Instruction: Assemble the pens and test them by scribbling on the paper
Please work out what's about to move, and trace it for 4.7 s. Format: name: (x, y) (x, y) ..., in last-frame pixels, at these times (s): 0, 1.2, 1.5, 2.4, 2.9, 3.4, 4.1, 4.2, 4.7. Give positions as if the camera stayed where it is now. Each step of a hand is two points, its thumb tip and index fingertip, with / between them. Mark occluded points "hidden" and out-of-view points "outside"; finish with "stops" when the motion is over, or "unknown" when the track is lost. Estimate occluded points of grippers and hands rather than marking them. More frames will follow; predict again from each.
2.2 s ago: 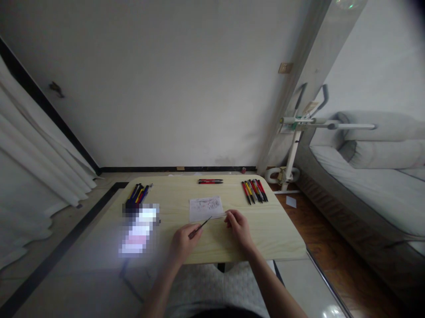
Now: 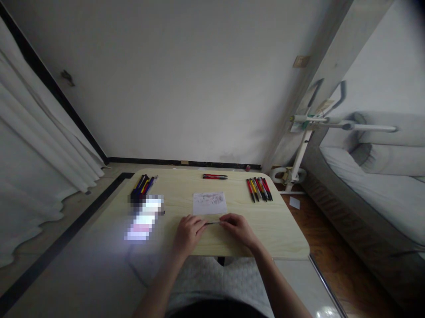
thin dark pen: (209, 223) (205, 216) stops
left hand: (206, 227)/(209, 222) (196, 212)/(197, 211) (198, 212)/(201, 218) (197, 214)/(200, 222) stops

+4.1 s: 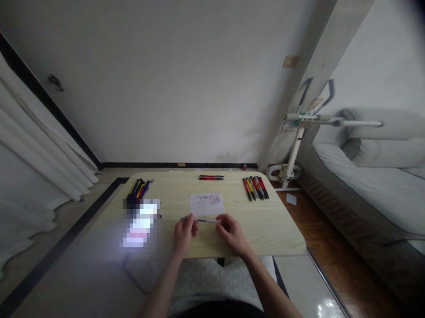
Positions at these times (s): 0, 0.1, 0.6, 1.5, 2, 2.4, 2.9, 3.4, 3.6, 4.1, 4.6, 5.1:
right hand: (218, 225)/(217, 221) (218, 225)/(217, 222) (219, 222)/(217, 227) (219, 224)/(218, 224) (218, 227)/(217, 220) (215, 230)/(212, 221) (219, 224)/(209, 223) (217, 216)/(210, 225) (217, 216)/(212, 225) (221, 214)/(211, 216) (218, 226)/(218, 223) (219, 223)/(218, 223)

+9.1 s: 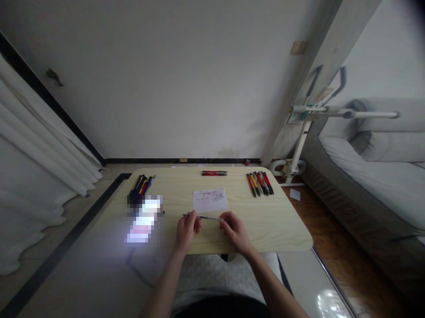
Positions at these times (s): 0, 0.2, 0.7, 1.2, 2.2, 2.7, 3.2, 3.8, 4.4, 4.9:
right hand: (222, 222)/(221, 221) (222, 221)/(221, 222) (222, 220)/(221, 225) (223, 220)/(221, 227) (222, 221)/(218, 224) (222, 221)/(222, 230) (221, 221)/(223, 232) (220, 223)/(219, 230) (220, 222)/(222, 232) (220, 230)/(220, 227)

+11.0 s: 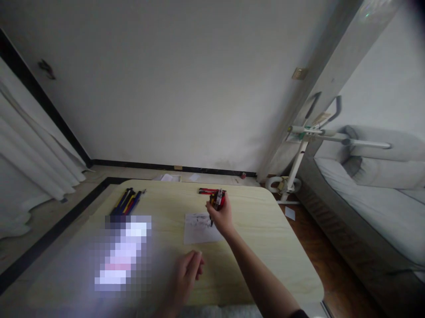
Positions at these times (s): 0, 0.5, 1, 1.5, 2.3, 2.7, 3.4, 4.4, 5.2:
bunch of red, yellow and black pens: (217, 204) (214, 210) (215, 211) (213, 213) (211, 215) (232, 198) (266, 207) stops
right hand: (209, 204)/(214, 199) (207, 212)/(211, 200) (207, 211)/(210, 208) (206, 213)/(208, 212) (204, 217)/(205, 211) (228, 203)/(231, 196) (260, 202)/(266, 200) (255, 197)/(264, 194) (253, 199)/(262, 190)

